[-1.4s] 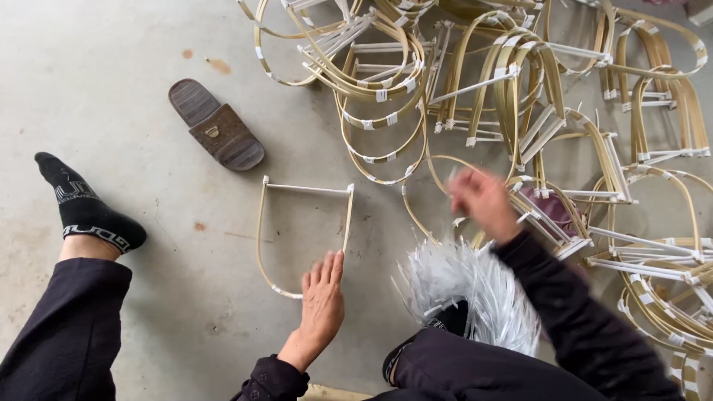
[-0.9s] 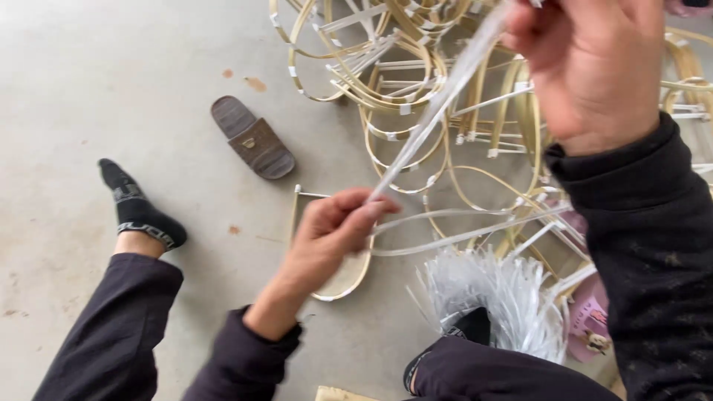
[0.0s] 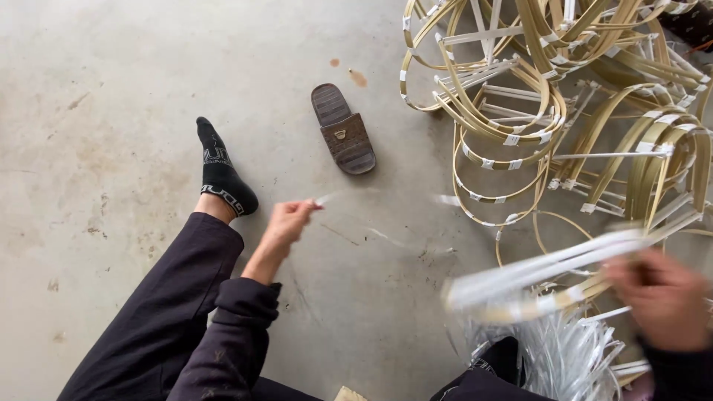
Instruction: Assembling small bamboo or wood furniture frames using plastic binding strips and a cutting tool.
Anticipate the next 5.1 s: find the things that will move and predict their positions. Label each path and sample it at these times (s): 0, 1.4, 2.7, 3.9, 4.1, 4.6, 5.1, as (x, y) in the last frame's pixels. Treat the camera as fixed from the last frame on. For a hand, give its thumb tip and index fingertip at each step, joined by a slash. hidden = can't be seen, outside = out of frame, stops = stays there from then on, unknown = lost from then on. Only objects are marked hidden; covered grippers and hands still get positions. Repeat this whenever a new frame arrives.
brown slide sandal: (343, 129) (343, 129) (280, 139) (47, 268) stops
U-shaped bamboo frame with white crossbar: (551, 278) (402, 249) (394, 258) stops
U-shaped bamboo frame with white crossbar: (498, 178) (498, 178) (498, 178) (393, 263) (395, 264) (393, 259) (393, 259)
U-shaped bamboo frames with white crossbars: (501, 150) (501, 150) (581, 76) (490, 195) (560, 177) (416, 259) (409, 256)
U-shaped bamboo frame with white crossbar: hidden hidden hidden hidden hidden (408, 253) (411, 270)
white plastic binding strip: (345, 198) (413, 236) (368, 256) stops
white plastic binding strip: (446, 200) (448, 249) (470, 267) (470, 267) (470, 267) hidden hidden
left hand: (312, 202)/(321, 210) (368, 233)/(353, 225) (290, 152)/(294, 116) (358, 272)/(351, 245) (376, 275)/(351, 240) (367, 254)/(366, 223) (362, 261)/(350, 230)
right hand: (609, 266)/(608, 258) (481, 269)/(485, 254) (678, 119)/(671, 115) (498, 255)/(502, 244) (580, 227)/(587, 224) (483, 213)/(463, 184) (446, 230)/(445, 218)

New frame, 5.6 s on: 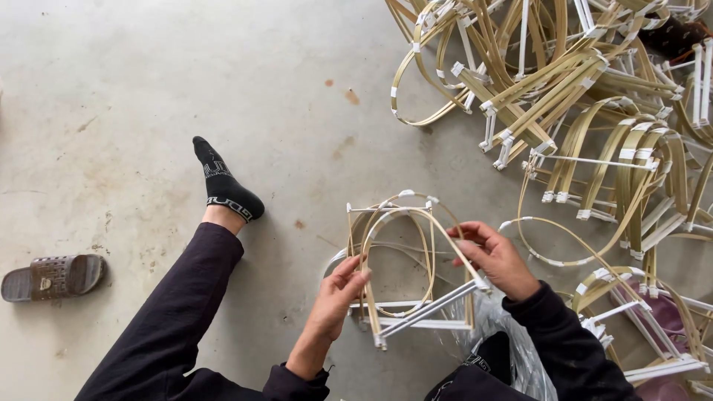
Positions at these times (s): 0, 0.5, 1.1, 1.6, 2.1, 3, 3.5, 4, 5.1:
U-shaped bamboo frames with white crossbars: (421, 265) (453, 309) (403, 276) (398, 267) (390, 261) (397, 268) hidden hidden hidden
U-shaped bamboo frame with white crossbar: (414, 273) (369, 221) (396, 267) (397, 258) (392, 254) hidden hidden hidden hidden
U-shaped bamboo frame with white crossbar: (548, 265) (548, 265) (548, 265) (548, 265) (548, 265) (428, 244) (409, 270) (409, 270) hidden
bunch of U-shaped bamboo frames: (543, 102) (543, 102) (543, 102) (543, 102) (543, 102) (543, 102) (571, 104) (694, 67) (492, 223)
left hand: (369, 280)/(365, 256) (325, 234)/(323, 219) (364, 270)/(356, 237) (365, 268)/(352, 249) (354, 272)/(352, 240) (365, 270)/(352, 245) (345, 276)/(362, 254) (362, 274)/(358, 252) (370, 239)/(368, 213)
right hand: (461, 243)/(452, 233) (503, 275)/(487, 253) (446, 320)/(439, 315) (442, 265)/(454, 243) (426, 279)/(446, 252) (483, 229)/(484, 209) (537, 159)/(562, 132) (598, 147)/(596, 136) (560, 130)/(546, 117)

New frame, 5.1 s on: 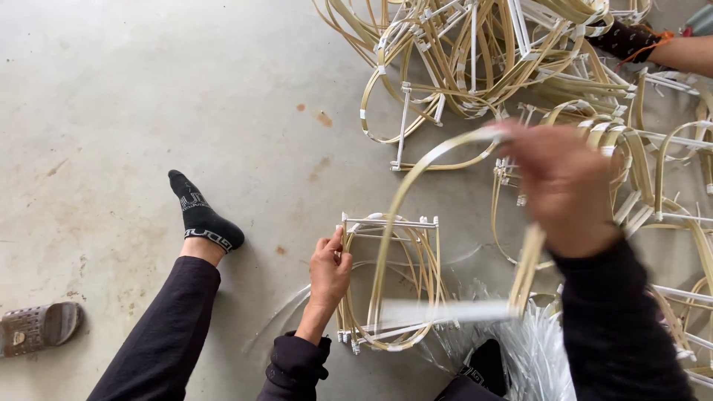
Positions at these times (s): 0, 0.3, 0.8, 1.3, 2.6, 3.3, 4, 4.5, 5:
U-shaped bamboo frame with white crossbar: (390, 281) (390, 281) (381, 286) (371, 291) (377, 296) stops
bunch of U-shaped bamboo frames: (457, 234) (401, 287) (388, 288) (381, 289) hidden hidden hidden hidden hidden
U-shaped bamboo frame with white crossbar: (446, 128) (446, 128) (446, 128) (446, 128) (441, 141) (357, 295) (376, 291) hidden hidden
U-shaped bamboo frame with white crossbar: (540, 217) (540, 217) (540, 217) (540, 217) (540, 217) (531, 220) (391, 311) (388, 306) (380, 293)
bunch of U-shaped bamboo frames: hidden hidden (568, 170) (568, 170) (568, 170) (568, 170) (568, 170) (594, 184) (522, 235)
left hand: (344, 252)/(340, 226) (327, 265)/(324, 254) (343, 279)/(323, 258) (335, 286)/(313, 269) (319, 301)/(290, 271) (321, 295)/(307, 271) (308, 283)/(321, 268) (335, 296)/(328, 271) (319, 287)/(314, 265)
right hand: (513, 139)/(499, 127) (397, 207)/(399, 187) (427, 282)/(426, 260) (440, 260)/(446, 235) (441, 187)/(442, 183) (477, 223)/(492, 208) (451, 302)/(435, 296) (587, 186)/(585, 178) (557, 254)/(548, 251)

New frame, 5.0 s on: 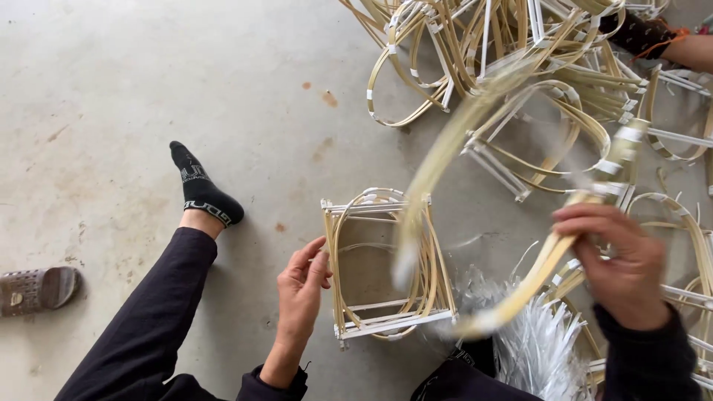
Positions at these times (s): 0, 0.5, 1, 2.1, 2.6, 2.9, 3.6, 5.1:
U-shaped bamboo frame with white crossbar: (384, 265) (373, 261) (384, 259) (370, 267) stops
bunch of U-shaped bamboo frames: (535, 212) (376, 270) (386, 262) hidden hidden hidden hidden hidden
white plastic binding strip: (362, 246) (362, 246) (362, 246) (323, 258) (341, 292) (333, 261) (335, 259) (342, 265)
left hand: (328, 258)/(323, 237) (333, 265)/(315, 236) (316, 251)/(309, 242) (304, 268)/(304, 264) (318, 281)/(326, 261) (312, 267)/(317, 263) (316, 264)/(321, 252) (294, 262)/(305, 261)
right hand: (567, 234)/(559, 230) (438, 254)/(443, 212) (442, 229)/(427, 220) (357, 234)/(352, 229) (363, 257)/(365, 251) (374, 274)/(381, 270) (339, 274)/(328, 263) (368, 238)/(359, 241)

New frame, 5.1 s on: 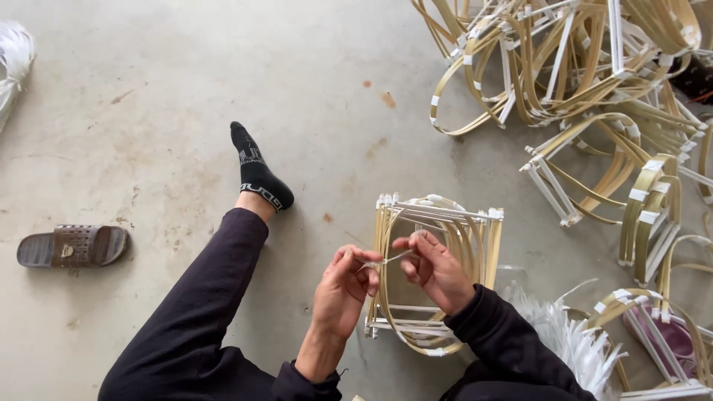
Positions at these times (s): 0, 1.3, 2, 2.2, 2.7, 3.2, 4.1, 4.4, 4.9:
white plastic binding strip: (387, 261) (405, 259) (390, 262) (385, 263) (373, 266) (422, 247) (397, 258) stops
white plastic binding strip: (510, 267) (510, 267) (510, 267) (510, 267) (510, 267) (510, 267) (443, 284) (454, 285) (481, 278)
left hand: (344, 252)/(356, 253) (388, 275)/(385, 258) (366, 251)/(363, 249) (365, 249)/(361, 245) (374, 274)/(366, 270) (419, 291)/(412, 263) (394, 268)/(398, 261) (374, 284)/(373, 276) (417, 293)/(397, 290)
right hand: (419, 237)/(409, 239) (408, 254)/(407, 247) (367, 265)/(374, 264) (369, 270)/(369, 266) (382, 265)/(374, 269) (433, 246)/(434, 224) (496, 299)/(490, 293) (489, 296)/(473, 278) (517, 272)/(511, 268)

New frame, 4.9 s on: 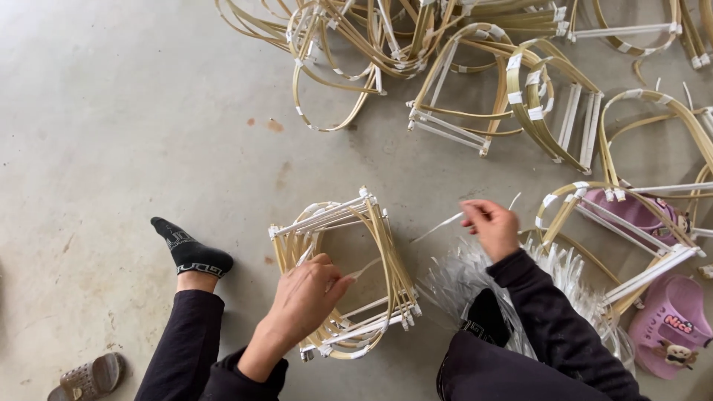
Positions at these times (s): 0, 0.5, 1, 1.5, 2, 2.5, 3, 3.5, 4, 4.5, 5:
white plastic binding strip: (429, 232) (406, 223) (411, 248) (393, 231) (400, 214) (393, 226) (412, 216) (428, 213) (432, 219) (403, 241) (404, 242)
left hand: (351, 283)/(338, 288) (415, 287)/(409, 244) (403, 253)/(406, 251) (395, 249)/(401, 240) (376, 253)/(386, 254) (375, 246)/(380, 257) (398, 232)/(405, 233) (402, 242)/(400, 236) (400, 241)/(401, 240) (396, 242)/(397, 240) (405, 250)/(395, 244)
right hand: (467, 207)/(463, 205) (415, 263)/(408, 254) (419, 238)/(408, 221) (403, 239)/(394, 244) (410, 205)/(407, 213) (398, 191)/(401, 197) (417, 224)/(405, 214) (415, 228)/(407, 226) (416, 231)/(407, 229) (407, 246)/(403, 241) (417, 237)/(405, 239)

